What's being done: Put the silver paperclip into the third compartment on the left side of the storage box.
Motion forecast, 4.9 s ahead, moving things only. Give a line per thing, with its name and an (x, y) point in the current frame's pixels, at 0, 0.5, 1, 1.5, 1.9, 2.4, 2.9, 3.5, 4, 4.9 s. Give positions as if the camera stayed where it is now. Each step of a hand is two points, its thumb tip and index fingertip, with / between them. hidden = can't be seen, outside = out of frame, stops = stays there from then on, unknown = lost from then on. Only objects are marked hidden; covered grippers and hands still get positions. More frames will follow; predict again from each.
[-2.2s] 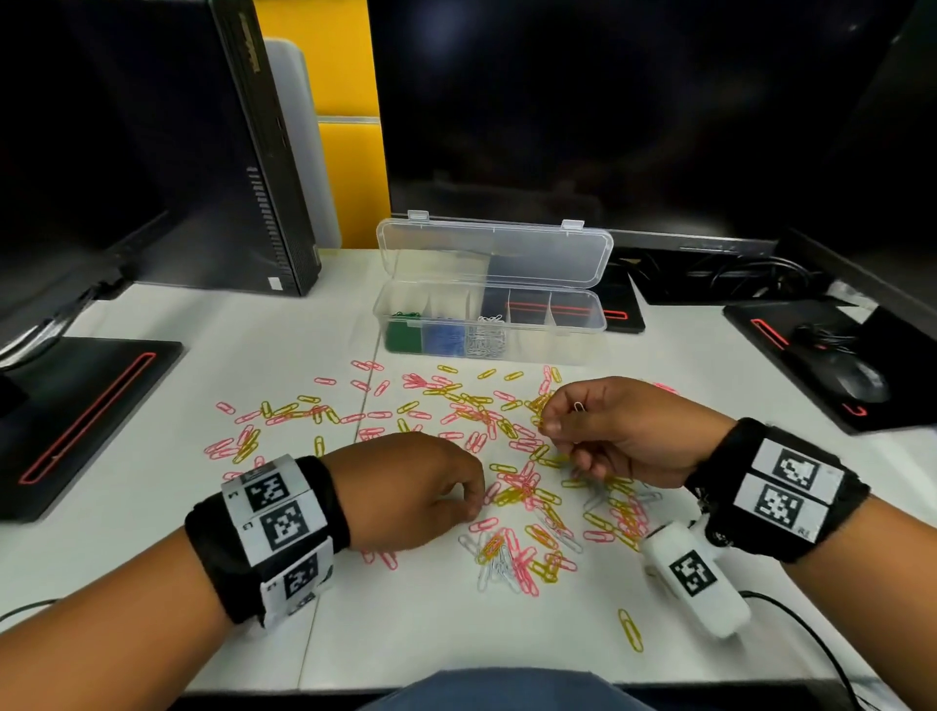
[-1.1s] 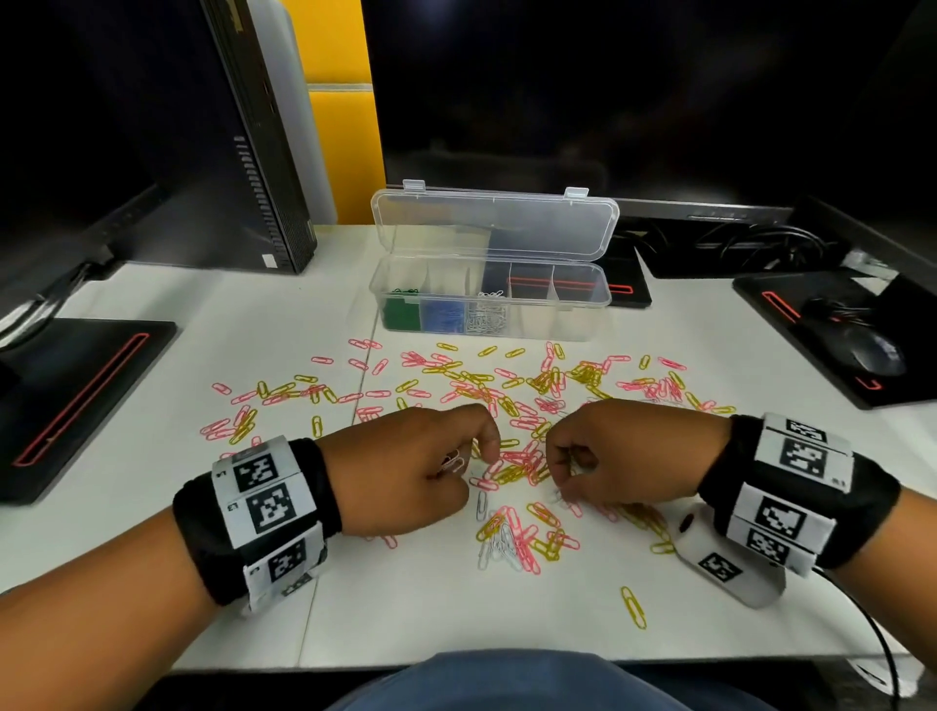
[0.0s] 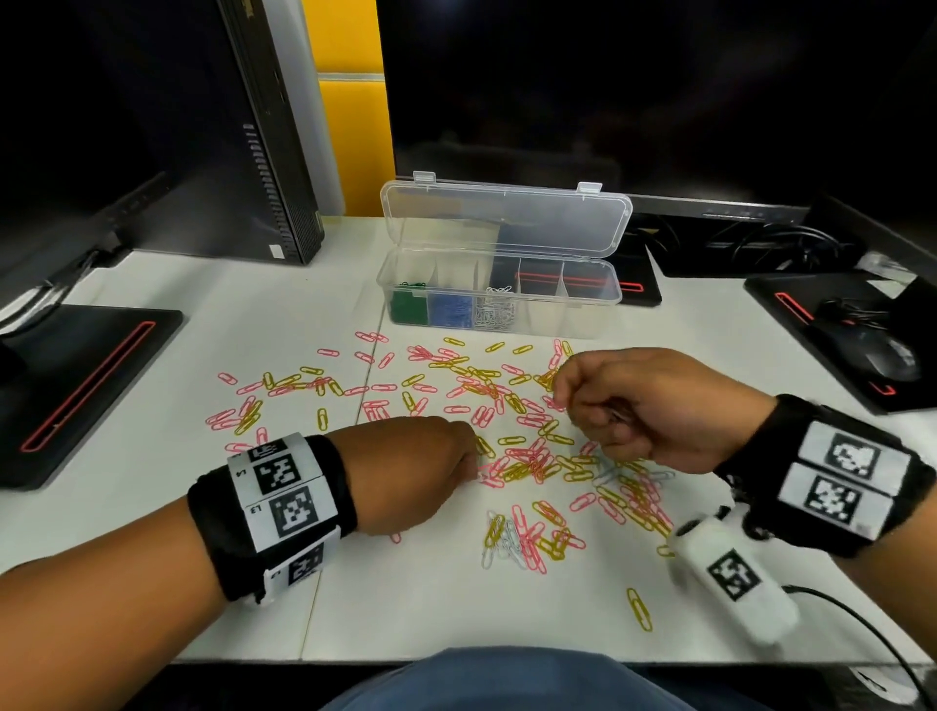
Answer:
left hand: (465, 463)/(455, 469) (460, 439)/(460, 441) (458, 453)/(463, 450) (455, 451)/(445, 458) (476, 432)/(449, 444) (459, 431)/(480, 432) (496, 449)/(446, 474) (486, 210)/(494, 239) (502, 211)/(494, 219) (533, 549)/(516, 552)
right hand: (574, 403)/(555, 403) (542, 493)/(550, 468) (543, 485)/(539, 487) (547, 477)/(557, 481) (516, 486)/(514, 508) (497, 520)/(452, 513) (522, 435)/(527, 447) (521, 252)/(506, 251) (506, 219)/(508, 223) (564, 515)/(563, 525)

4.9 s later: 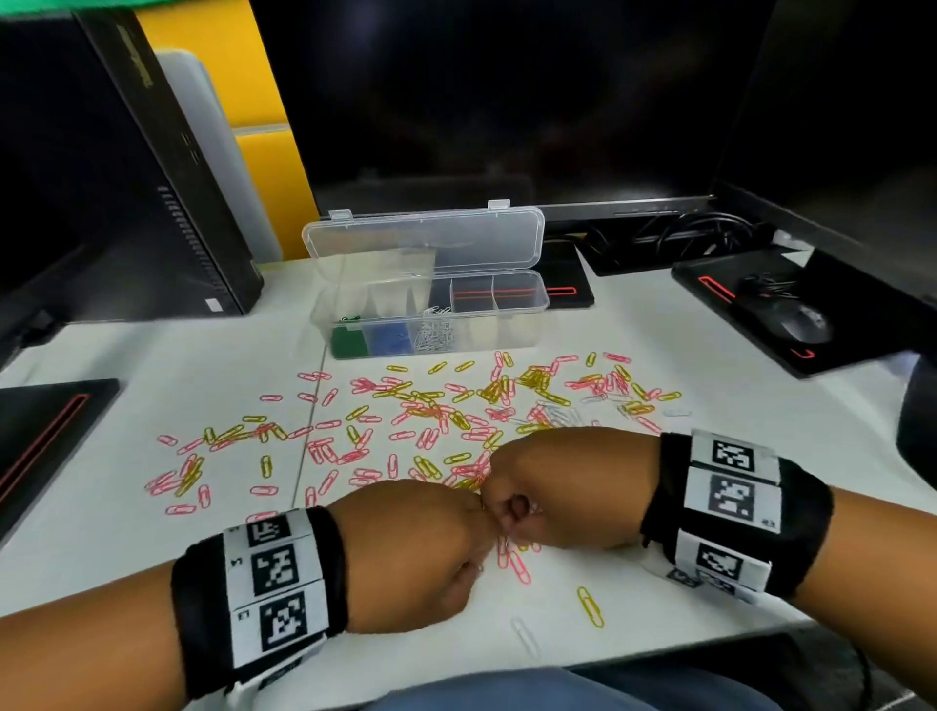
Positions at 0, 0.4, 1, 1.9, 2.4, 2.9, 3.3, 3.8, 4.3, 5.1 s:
silver paperclip: hidden (586, 396) (559, 439) (658, 333) (679, 338) (699, 343) (714, 347) hidden hidden hidden
left hand: (478, 564)/(462, 571) (497, 587)/(536, 587) (474, 483)/(441, 503) (508, 489)/(560, 479) (552, 467)/(621, 465) (570, 470)/(623, 479) (567, 460)/(574, 461) (580, 477)/(587, 466) (422, 255)/(419, 271) (436, 258)/(447, 248)
right hand: (509, 524)/(510, 535) (586, 407)/(565, 413) (534, 457)/(538, 453) (657, 339)/(667, 329) (613, 392)/(630, 406) (603, 463)/(608, 468) (702, 379)/(696, 378) (703, 460)/(727, 466) (588, 351)/(591, 359) (484, 258)/(476, 261)

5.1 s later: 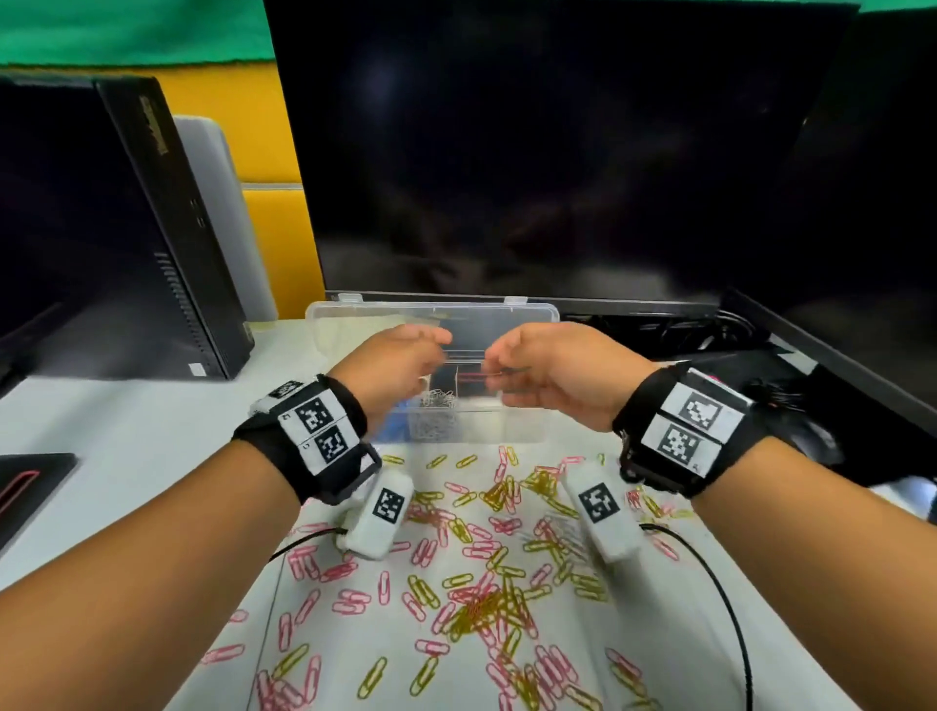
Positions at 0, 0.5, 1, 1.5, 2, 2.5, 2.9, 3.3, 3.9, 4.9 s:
left hand: (444, 349)/(455, 338) (551, 512)/(566, 501) (532, 506)/(538, 500) (558, 529)/(545, 516) (532, 509)/(530, 514) (525, 477)/(549, 484) (537, 517)/(525, 509) (526, 492)/(519, 499) (514, 482)/(533, 483) (511, 513)/(513, 503)
right hand: (497, 358)/(489, 361) (690, 545)/(683, 539) (630, 486)/(616, 499) (607, 504)/(614, 506) (575, 530)/(598, 528) (578, 518)/(594, 516) (582, 522)/(593, 523) (591, 503)/(580, 508) (584, 537)/(598, 540) (580, 515)/(590, 535)

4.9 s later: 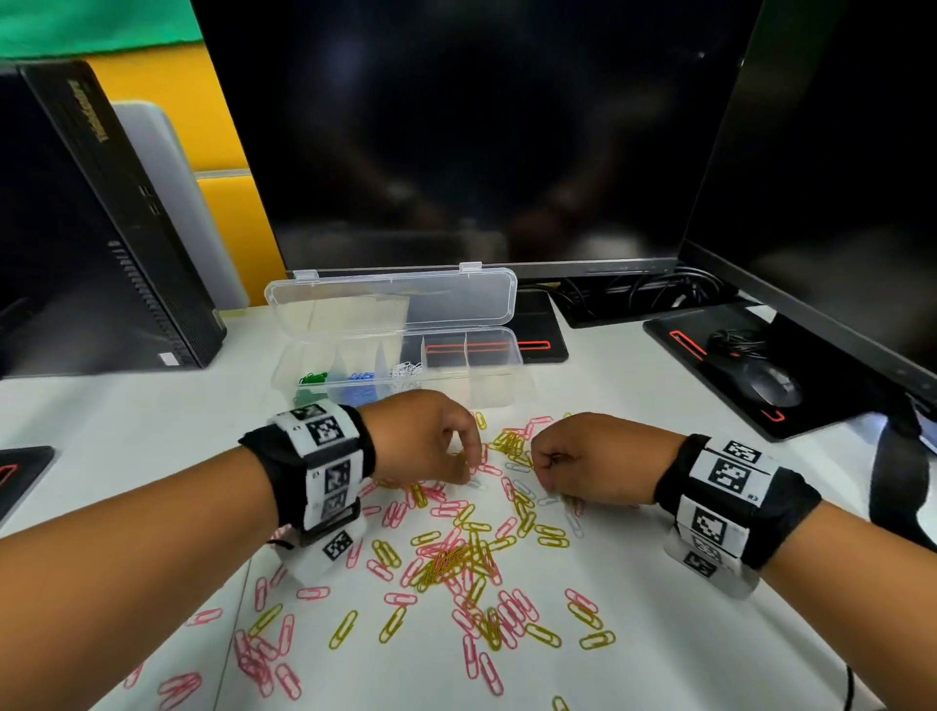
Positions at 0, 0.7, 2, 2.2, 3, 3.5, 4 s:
left hand: (477, 472)/(479, 463) (393, 319)/(386, 345) (477, 438)/(485, 446) (482, 453)/(481, 454) (527, 462)/(540, 466) (535, 475)/(538, 485) (522, 456)/(571, 457)
right hand: (543, 469)/(553, 488) (488, 391)/(493, 397) (517, 452)/(497, 463) (512, 456)/(509, 463) (593, 474)/(586, 478) (589, 450)/(580, 461) (565, 490)/(593, 469)

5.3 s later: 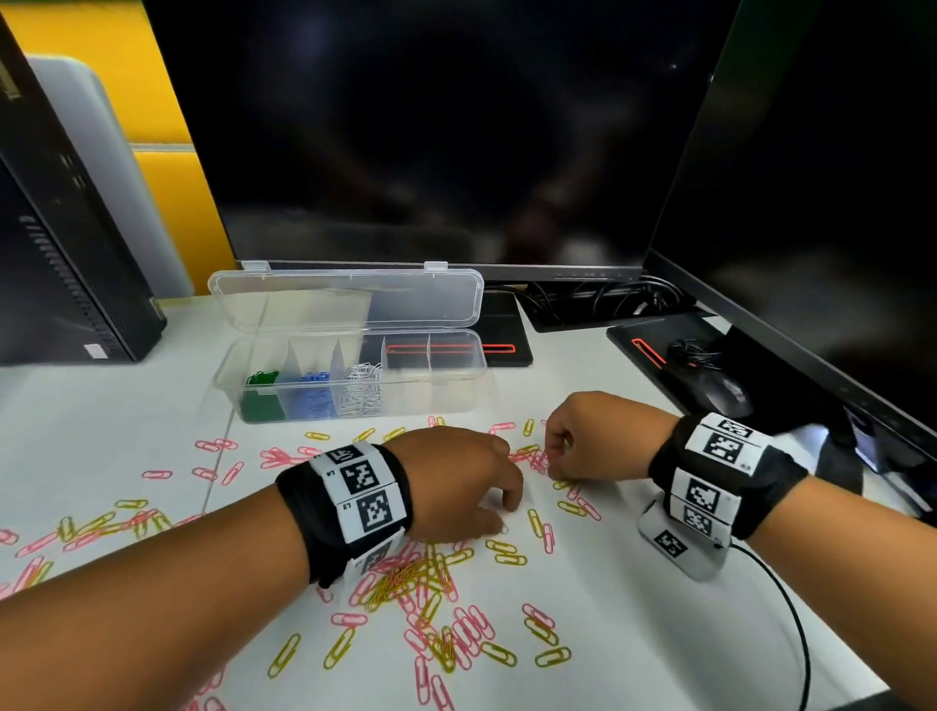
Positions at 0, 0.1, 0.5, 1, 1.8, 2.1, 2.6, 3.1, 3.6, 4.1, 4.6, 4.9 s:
left hand: (510, 523)/(513, 510) (509, 521)/(509, 515) (445, 400)/(433, 408) (342, 303)/(346, 317) (176, 629)/(187, 627) outside outside (44, 643)/(95, 661) outside (107, 607)/(69, 655) (160, 674)/(174, 675) (110, 567)/(63, 611)
right hand: (547, 468)/(555, 467) (551, 467)/(560, 468) (560, 429)/(568, 430) (393, 334)/(385, 333) (516, 594)/(534, 595) (535, 595)/(549, 607) (476, 560)/(495, 588) (472, 589)/(489, 594) (456, 559)/(437, 578) (456, 615)/(465, 628) (435, 633)/(462, 618) (455, 607)/(480, 598)

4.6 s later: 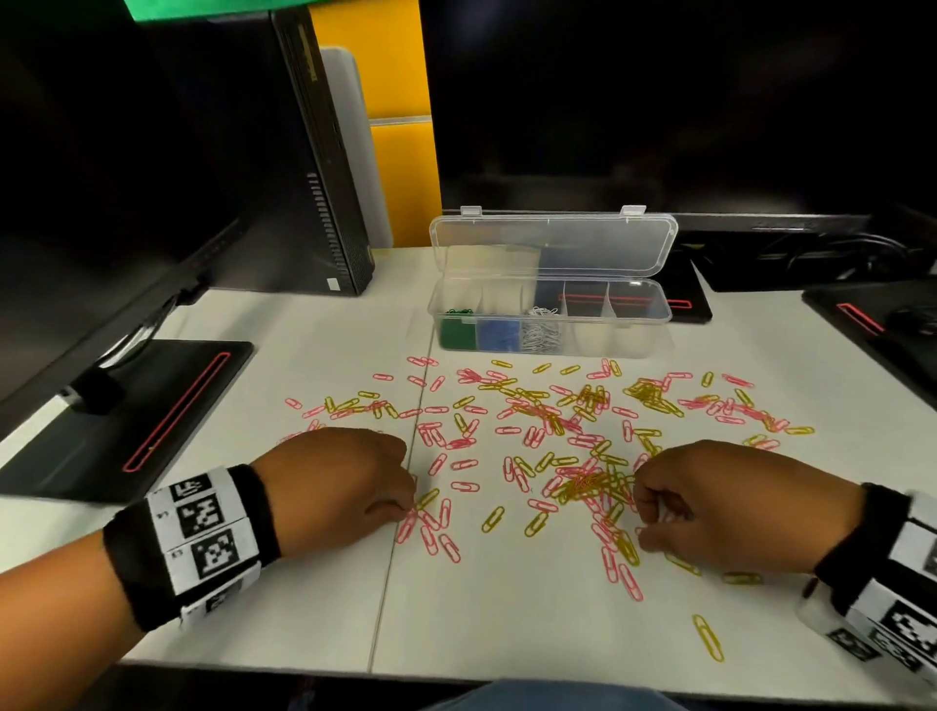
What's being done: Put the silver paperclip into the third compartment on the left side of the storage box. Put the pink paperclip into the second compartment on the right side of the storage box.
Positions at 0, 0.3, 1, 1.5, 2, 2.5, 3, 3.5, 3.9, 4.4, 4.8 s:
bunch of pink paperclips: hidden hidden (314, 461) (423, 396) (514, 343) (590, 298) hidden hidden hidden (584, 329) (584, 329)
left hand: (416, 504)/(417, 512) (385, 422)/(359, 445) (323, 415)/(344, 443) (362, 477)/(356, 482) (452, 311)/(436, 352) (605, 257)/(602, 260) (545, 302)/(531, 310) (523, 311)/(539, 323) (525, 308)/(543, 320) (526, 309)/(546, 323) (518, 304)/(543, 312)
right hand: (626, 529)/(649, 524) (655, 504)/(675, 505) (728, 551)/(704, 521) (658, 353)/(668, 368) (600, 271)/(591, 278) (755, 462)/(741, 454) (609, 300)/(603, 317) (595, 341)/(562, 325) (593, 344)/(581, 338) (596, 329)/(586, 318) (657, 296)/(647, 300)

